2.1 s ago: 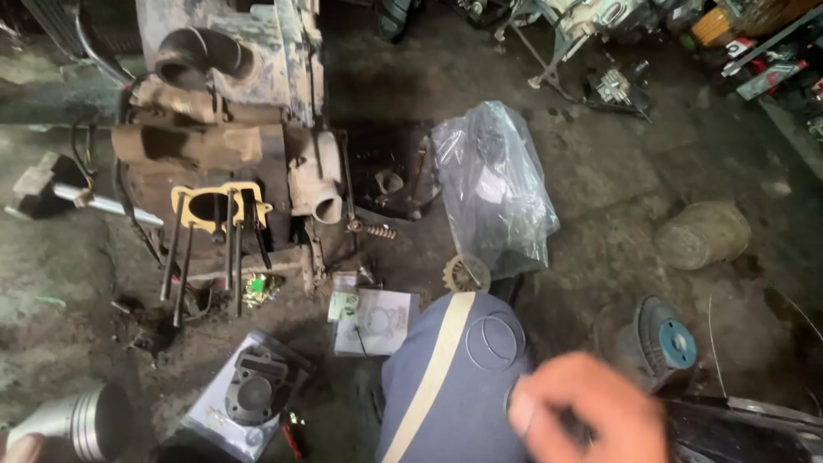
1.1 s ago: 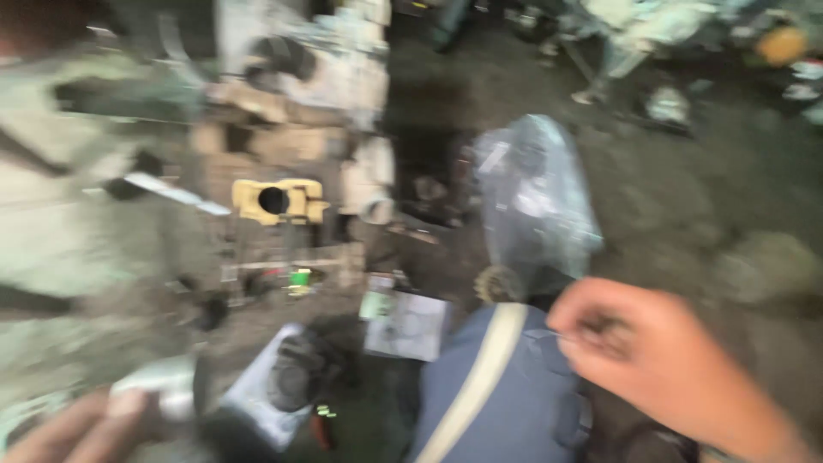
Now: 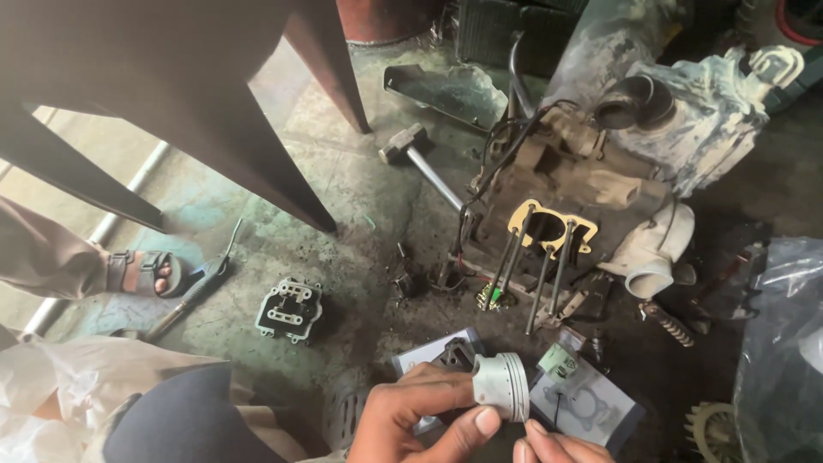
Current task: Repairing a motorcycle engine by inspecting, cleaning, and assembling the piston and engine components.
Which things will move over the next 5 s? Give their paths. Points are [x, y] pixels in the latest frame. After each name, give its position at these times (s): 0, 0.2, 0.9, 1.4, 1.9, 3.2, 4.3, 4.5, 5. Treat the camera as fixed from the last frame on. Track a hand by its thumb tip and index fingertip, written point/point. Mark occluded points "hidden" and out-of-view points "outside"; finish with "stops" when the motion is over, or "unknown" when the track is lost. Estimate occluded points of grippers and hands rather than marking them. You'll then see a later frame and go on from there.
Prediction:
silver piston: [500, 387] [504, 385] [499, 382] [492, 382] [514, 408] [495, 401] [501, 405] [481, 395] [484, 392]
thin piston ring: [519, 392] [520, 392] [511, 389] [506, 386] [534, 409] hidden hidden [502, 389] [500, 390]
left hand: [491, 421]/[496, 391] [496, 417]/[497, 394] [489, 417]/[491, 385] [477, 410]/[488, 389] [509, 445]/[484, 398] [481, 439]/[515, 417] [503, 432]/[491, 387] [492, 420]/[478, 380] [464, 364]/[466, 364]
right hand: [529, 439]/[537, 425] [523, 439]/[531, 425] [508, 433]/[521, 420] [499, 420]/[518, 407] [533, 434]/[556, 375] [542, 429]/[536, 418] [524, 426]/[554, 431] [516, 429]/[531, 428] [520, 439]/[529, 390]

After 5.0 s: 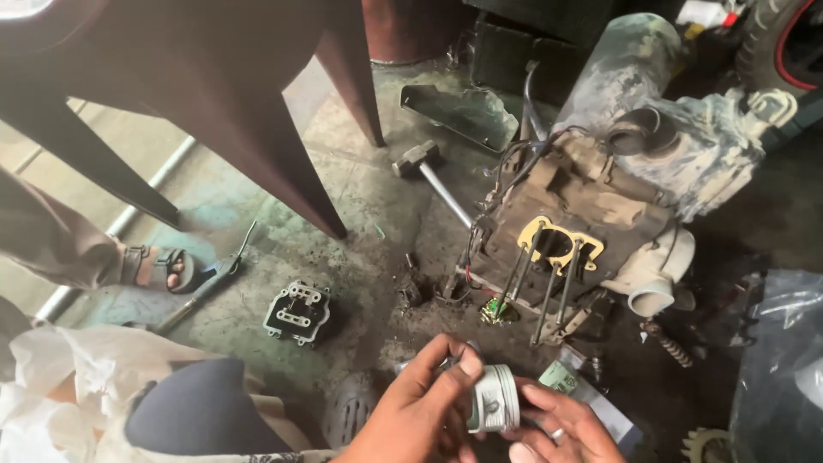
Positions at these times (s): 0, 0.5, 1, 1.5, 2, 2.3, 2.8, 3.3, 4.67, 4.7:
silver piston: [492, 399] [491, 398] [496, 405] [479, 401] [497, 408] [494, 426] [484, 426] [497, 412] [505, 426] [505, 426]
thin piston ring: [508, 397] [505, 395] [511, 402] [494, 401] [514, 415] hidden hidden hidden hidden hidden
left hand: [477, 367]/[477, 369] [482, 367]/[472, 373] [490, 384]/[469, 380] [470, 364]/[468, 379] [473, 373]/[470, 384] [495, 410]/[473, 420] [487, 403]/[470, 426] [487, 411]/[478, 417] [491, 410]/[488, 431] [491, 413]/[489, 432]
right hand: [524, 448]/[535, 401] [523, 427]/[553, 411] [507, 432]/[539, 428] [497, 440]/[526, 402] [505, 444]/[525, 386] [498, 453]/[537, 391] [476, 459]/[504, 419] [490, 441]/[521, 394] [488, 453]/[522, 391] [488, 454]/[522, 391]

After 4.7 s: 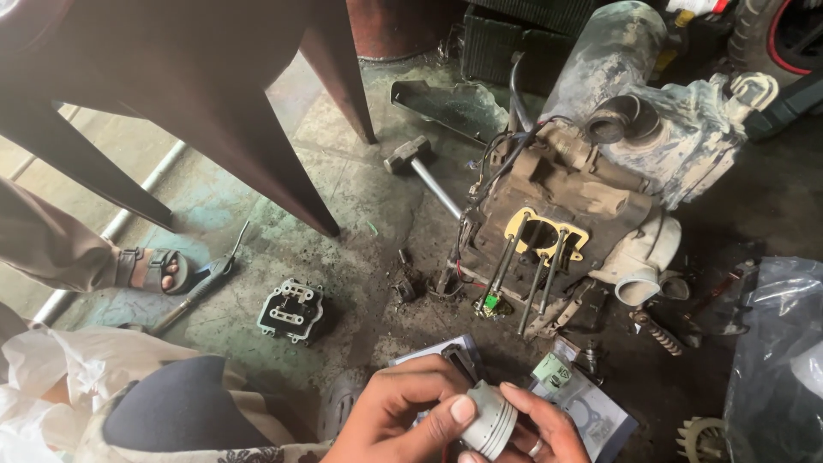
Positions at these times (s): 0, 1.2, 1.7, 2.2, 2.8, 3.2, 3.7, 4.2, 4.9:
silver piston: [487, 419] [488, 431] [491, 432] [479, 428] [487, 414] [489, 432] [488, 444] outside outside
left hand: [465, 406]/[466, 426] [456, 443]/[448, 437] [470, 460]/[463, 446] [461, 442]/[458, 433] [466, 406]/[462, 385] [464, 397]/[462, 365] [451, 446]/[443, 416] outside/[436, 461] outside/[427, 453]
right hand: [475, 448]/[509, 384] [492, 450]/[501, 389] [490, 457]/[495, 400] [509, 452]/[491, 396] [483, 450]/[521, 393] [467, 457]/[519, 399] outside/[535, 425] [554, 442]/[540, 424] outside/[549, 451]

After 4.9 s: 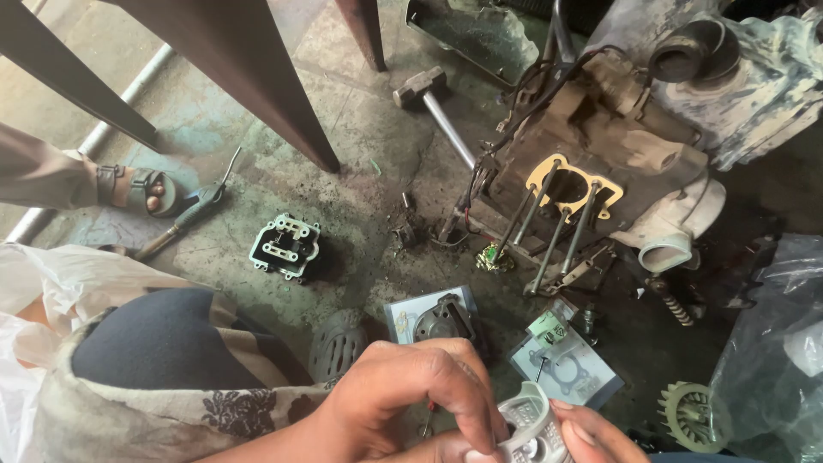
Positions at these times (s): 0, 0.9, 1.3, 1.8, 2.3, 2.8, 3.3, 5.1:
silver piston: [530, 431] [546, 433] [539, 429] [498, 380] [481, 377] [478, 376] [435, 344] hidden
dirty floral-print rag: [167, 417] [167, 417] [167, 417] [167, 417] [167, 417] [167, 417] hidden [255, 421]
left hand: [484, 453]/[472, 431] [470, 449]/[467, 432] [484, 451]/[475, 435] [496, 367]/[487, 348] [487, 358]/[477, 342] [483, 358]/[473, 342] [425, 322]/[422, 303] [198, 435]/[203, 316]
right hand: [568, 426]/[553, 410] [593, 431]/[571, 418] [585, 418]/[562, 398] [496, 393]/[514, 350] [491, 397]/[495, 345] [487, 393]/[495, 343] unknown

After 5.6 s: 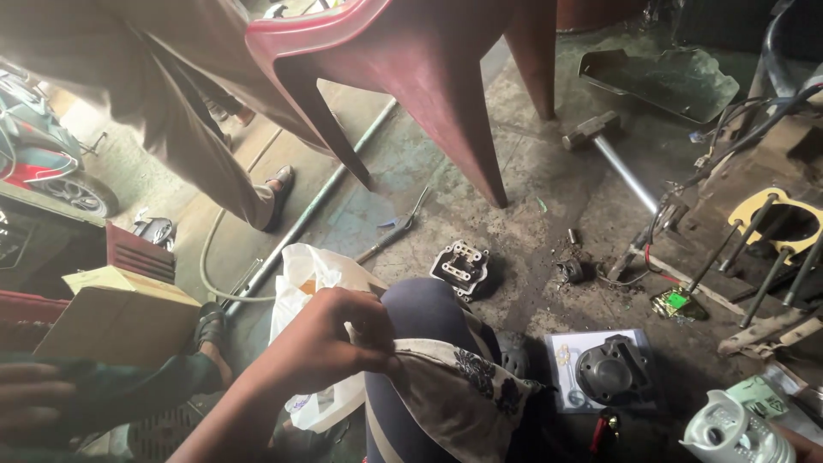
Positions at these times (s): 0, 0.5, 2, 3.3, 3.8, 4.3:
silver piston: hidden hidden [700, 442] outside outside [762, 453]
dirty floral-print rag: [453, 392] [448, 391] [268, 83] [396, 344] [459, 330] [459, 330]
left hand: [394, 368]/[387, 351] [400, 342]/[413, 317] outside [311, 317]/[320, 303] outside [782, 417]/[813, 391]

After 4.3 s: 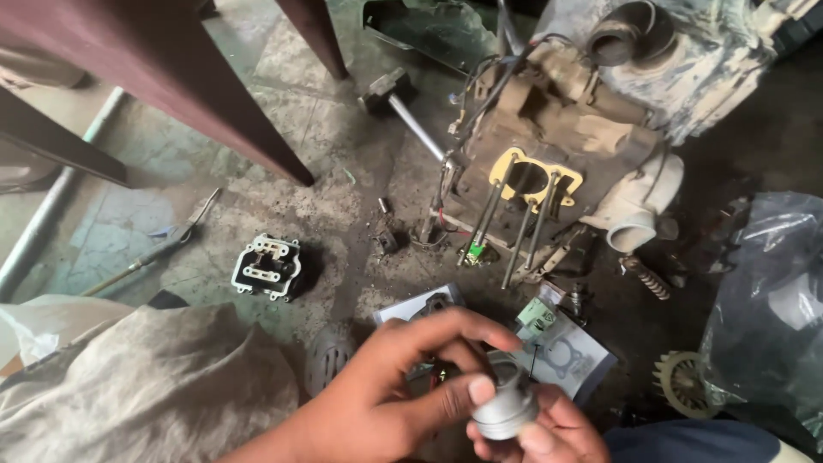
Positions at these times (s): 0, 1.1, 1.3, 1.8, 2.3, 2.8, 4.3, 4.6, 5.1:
silver piston: [503, 401] [426, 371] [422, 369] [433, 372] [490, 381] [483, 367] [446, 338] [456, 357] [455, 368]
thin piston ring: hidden hidden outside outside [651, 439] [506, 369] hidden [473, 365] [471, 368]
left hand: [488, 396]/[511, 359] [397, 353]/[419, 314] [395, 342]/[409, 319] [406, 362]/[411, 329] [477, 406]/[470, 373] [474, 401]/[471, 359] [446, 358]/[446, 300] [439, 364]/[451, 308] [434, 367]/[448, 304]

